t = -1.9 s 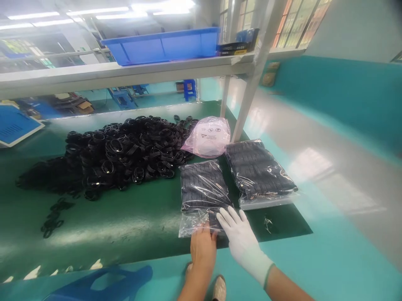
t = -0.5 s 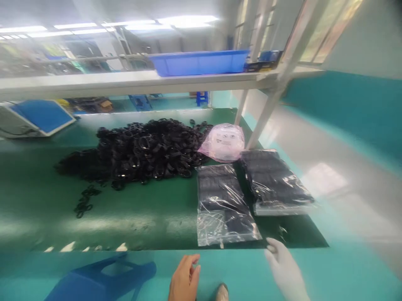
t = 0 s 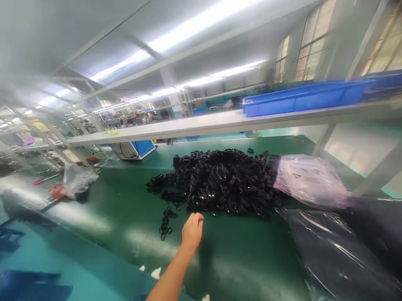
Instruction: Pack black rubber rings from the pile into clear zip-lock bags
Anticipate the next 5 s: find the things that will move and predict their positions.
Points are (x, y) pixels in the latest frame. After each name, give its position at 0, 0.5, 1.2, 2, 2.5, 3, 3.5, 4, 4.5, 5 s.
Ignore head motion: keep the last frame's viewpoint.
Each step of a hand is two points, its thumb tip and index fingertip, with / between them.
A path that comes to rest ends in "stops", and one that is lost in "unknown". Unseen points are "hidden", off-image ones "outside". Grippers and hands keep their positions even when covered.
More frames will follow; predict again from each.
stack of black rubber rings: hidden hidden (227, 233) (229, 241) (229, 240) (242, 238) (239, 238) (232, 242) (230, 241) (228, 241)
small black rubber ring bundle: hidden hidden (194, 199) (196, 218) (197, 233) (212, 237) (215, 236) (222, 237) hidden hidden
left hand: (200, 222)/(203, 219) (197, 202)/(199, 199) (191, 200)/(196, 199) (201, 242)/(200, 243) (194, 238)/(198, 221) (213, 244)/(208, 232) (211, 246)/(211, 234) (222, 244)/(222, 245) (226, 246)/(226, 247) (224, 254)/(227, 230)

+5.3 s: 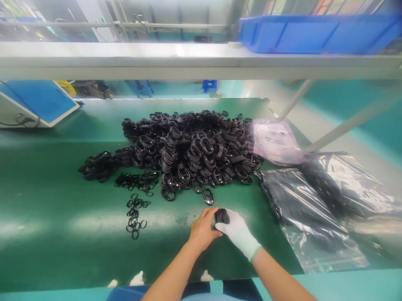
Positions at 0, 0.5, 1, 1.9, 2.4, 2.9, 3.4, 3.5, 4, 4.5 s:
small black rubber ring bundle: (208, 196) (208, 196) (208, 221) hidden hidden hidden hidden hidden hidden hidden
small black rubber ring bundle: (197, 186) (197, 186) (197, 186) (196, 185) (203, 226) hidden hidden hidden hidden hidden
small black rubber ring bundle: hidden hidden hidden hidden hidden hidden (185, 204) (191, 218) stops
left hand: (220, 236)/(218, 209) (208, 215)/(213, 202) (209, 218)/(208, 220) (191, 192)/(196, 191) (206, 220)/(201, 224) (196, 210)/(197, 212) (185, 212)/(185, 209) (189, 226)/(190, 222) (185, 233)/(184, 217) (187, 229)/(186, 210)
right hand: (220, 225)/(219, 213) (220, 221)/(221, 213) (220, 224)/(219, 214) (216, 226)/(219, 215) (217, 226)/(218, 216) (211, 224)/(220, 215) stops

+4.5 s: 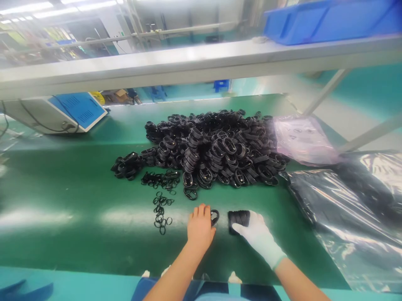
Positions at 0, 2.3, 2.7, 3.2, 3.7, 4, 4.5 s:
clear zip-lock bag of black rings: (349, 227) (349, 227) (349, 227) (349, 227) (349, 227) (359, 212) (363, 212)
stack of black rubber rings: (239, 221) (233, 219) (234, 218) (231, 211) (321, 265) outside (385, 279)
left hand: (212, 227)/(210, 208) (228, 236)/(225, 209) (223, 233)/(225, 209) (222, 221)/(224, 204) (355, 282)/(348, 257) (367, 262)/(366, 259) (367, 266)/(364, 267)
right hand: (237, 224)/(245, 216) (229, 221)/(250, 210) (226, 223)/(252, 210) (227, 220)/(250, 204) unknown

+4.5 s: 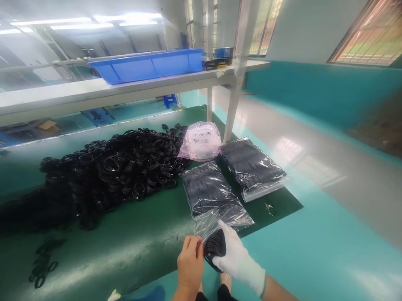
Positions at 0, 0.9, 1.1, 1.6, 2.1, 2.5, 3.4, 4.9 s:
stack of black rubber rings: (215, 247) (215, 232) (215, 231) (215, 232) (210, 224) hidden hidden hidden
left hand: (201, 242)/(204, 243) (204, 244)/(208, 249) (201, 235)/(205, 240) (202, 244)/(205, 242) (197, 240)/(200, 243) (219, 231)/(219, 215) (217, 226)/(216, 213) (195, 237)/(198, 238)
right hand: (219, 259)/(221, 222) (212, 236)/(227, 216) (212, 242)/(227, 215) (214, 252)/(226, 220) (206, 237)/(224, 219) (229, 231)/(223, 216) (233, 235)/(222, 224) (214, 247)/(202, 238)

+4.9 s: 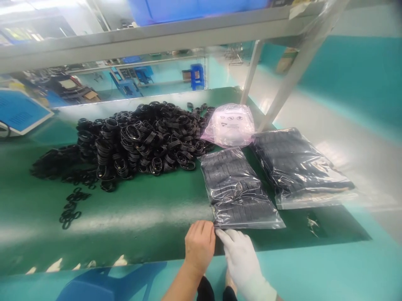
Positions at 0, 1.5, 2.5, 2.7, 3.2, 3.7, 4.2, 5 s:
clear zip-lock bag of black rings: (237, 189) (236, 180) (245, 181) (248, 181) (248, 181) (245, 181) (240, 180) (235, 189)
left hand: (209, 229)/(212, 232) (242, 215)/(241, 199) (249, 213)/(244, 195) (249, 213)/(240, 196) (251, 214)/(242, 199) (252, 215)/(244, 201) (250, 213)/(244, 198) (217, 236)/(219, 244)
right hand: (229, 246)/(216, 232) (256, 220)/(247, 204) (256, 211)/(249, 202) (259, 211)/(253, 201) (259, 209)/(254, 200) (260, 208)/(255, 201) (259, 212)/(253, 199) (241, 240)/(233, 235)

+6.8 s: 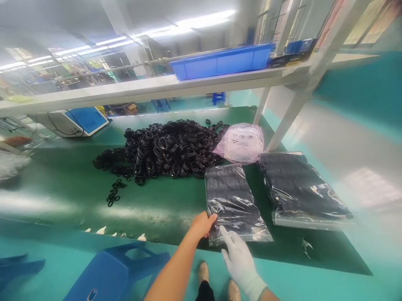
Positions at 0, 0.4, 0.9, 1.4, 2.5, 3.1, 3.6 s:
left hand: (213, 214)/(210, 222) (214, 214)/(211, 225) (211, 214)/(209, 227) (212, 233)/(209, 249) (213, 232)/(208, 241) (220, 228)/(218, 222) (235, 230)/(234, 214)
right hand: (230, 250)/(222, 229) (230, 250)/(223, 226) (229, 250)/(223, 227) (233, 250)/(227, 234) (264, 231)/(275, 239) stops

